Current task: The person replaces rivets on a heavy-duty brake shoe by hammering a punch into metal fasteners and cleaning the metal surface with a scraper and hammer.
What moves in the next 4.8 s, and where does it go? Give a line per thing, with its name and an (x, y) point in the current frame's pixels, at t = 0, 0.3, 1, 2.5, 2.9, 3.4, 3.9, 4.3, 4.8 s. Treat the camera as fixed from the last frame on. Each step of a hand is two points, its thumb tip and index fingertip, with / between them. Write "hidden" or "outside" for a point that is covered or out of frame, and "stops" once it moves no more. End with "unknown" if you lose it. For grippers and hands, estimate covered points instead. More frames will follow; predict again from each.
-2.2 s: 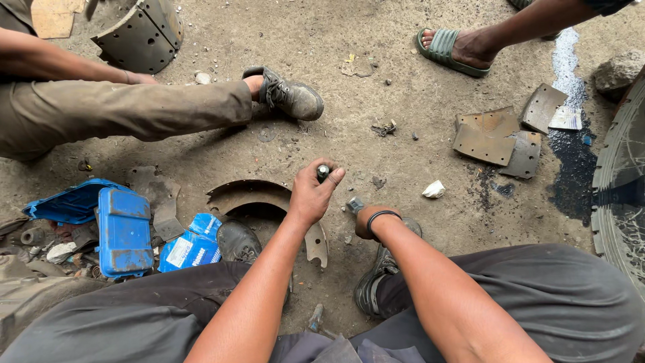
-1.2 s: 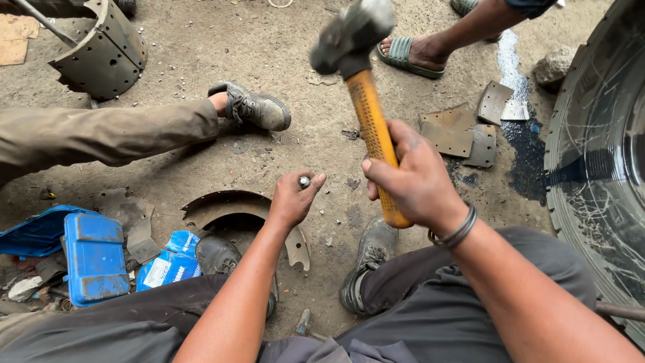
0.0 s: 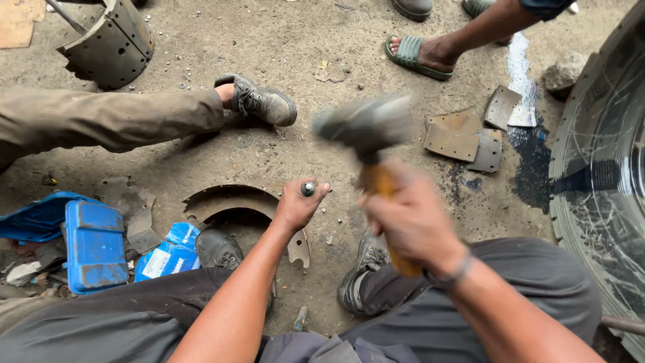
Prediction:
yellow-handled hammer: (377, 173) (363, 186) (342, 190) (333, 184) (351, 168) (335, 162) (321, 165) (314, 161) (309, 157)
steel punch with green grip: (308, 189) (311, 189) (299, 186) (287, 180) (244, 144) (244, 157) (251, 161) (258, 167) (253, 164)
curved rusty brake shoe: (258, 200) (258, 200) (258, 200) (258, 200) (272, 197) (272, 211) stops
left hand: (329, 185)/(317, 198) (331, 187)/(315, 198) (318, 184)/(311, 193) (307, 176)/(302, 159) (265, 131)/(260, 148) (265, 148)/(263, 161) (273, 148)/(269, 164) (278, 161)/(274, 167) (270, 156)/(271, 166)
right hand: (365, 197)/(361, 186) (356, 209)/(355, 187) (342, 208)/(345, 197) (338, 206)/(340, 192) (349, 188)/(348, 183) (335, 177)/(337, 175) (325, 180)/(328, 177) (319, 177)/(316, 167) (313, 172)/(316, 164)

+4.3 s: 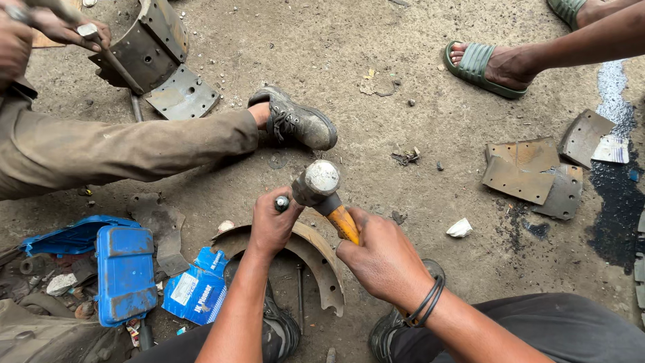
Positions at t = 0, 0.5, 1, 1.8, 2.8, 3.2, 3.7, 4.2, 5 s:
yellow-handled hammer: (342, 220) (336, 215) (329, 215) (320, 213) (343, 202) (325, 210) (332, 199) (321, 194) (357, 202)
steel punch with green grip: (281, 204) (277, 200) (276, 196) (284, 203) (294, 203) (299, 202) (291, 196) (287, 199) (230, 179)
left hand: (303, 198)/(299, 204) (295, 191)/(295, 202) (297, 195)/(297, 192) (304, 196)/(303, 194) (315, 195)/(305, 211) (315, 198)/(309, 203) (313, 193)/(298, 204) (309, 194)/(299, 206) (251, 166)/(247, 185)
right hand: (346, 245)/(345, 224) (340, 238)/(344, 221) (336, 240)/(340, 225) (327, 238)/(332, 224) (336, 234)/(333, 217) (324, 237)/(322, 217) (331, 227)/(331, 212) (327, 224)/(328, 205) (348, 220)/(348, 209)

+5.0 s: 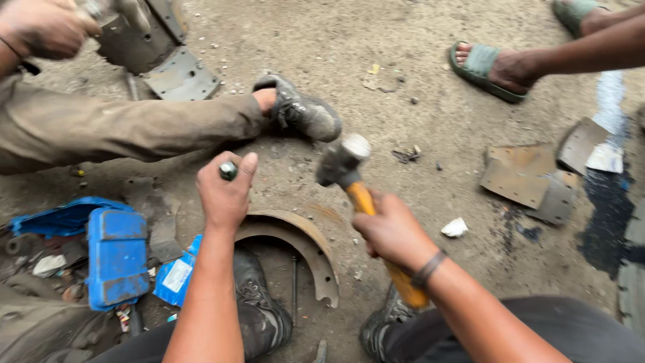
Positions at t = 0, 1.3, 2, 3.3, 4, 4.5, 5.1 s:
yellow-handled hammer: (362, 202) (344, 204) (311, 186) (288, 186) (288, 164) (282, 188) (319, 186)
steel punch with green grip: (229, 171) (255, 178) (260, 179) (268, 182) (267, 183) (263, 186) (254, 196)
left hand: (252, 159)/(246, 178) (276, 163)/(270, 182) (280, 171)/(276, 185) (288, 177)/(287, 171) (285, 176)/(280, 186) (278, 177)/(276, 185) (270, 183)/(267, 191)
right hand: (353, 219)/(352, 208) (340, 223)/(347, 217) (307, 213)/(314, 185) (280, 205)/(301, 193) (286, 190)/(304, 174) (278, 209)/(299, 196) (306, 195)/(326, 198)

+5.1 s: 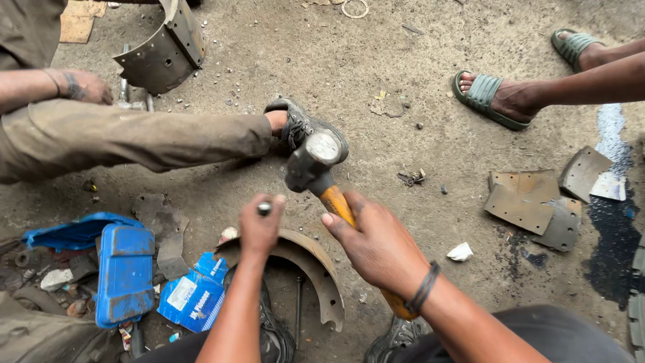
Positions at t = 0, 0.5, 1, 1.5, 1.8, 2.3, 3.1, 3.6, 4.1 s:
yellow-handled hammer: (337, 206) (352, 220) (372, 239) (383, 245) (373, 229) (349, 229) (238, 181) (228, 181) (215, 192)
steel punch with green grip: (264, 209) (206, 187) (194, 182) (189, 182) (201, 186) (197, 187) (225, 191) (230, 189) (237, 188)
left hand: (281, 196)/(278, 205) (226, 169)/(224, 187) (217, 161)/(218, 177) (205, 159)/(209, 179) (215, 168)/(213, 192) (211, 165)/(215, 185) (220, 172)/(233, 186) (221, 174)/(235, 188) (230, 180)/(240, 186)
right hand: (324, 215)/(343, 218) (338, 227)/(351, 226) (366, 251)/(379, 245) (381, 258)/(392, 251) (370, 243)/(381, 235) (344, 243)/(358, 237) (228, 205)/(254, 199) (218, 199)/(238, 193) (210, 211)/(233, 196)

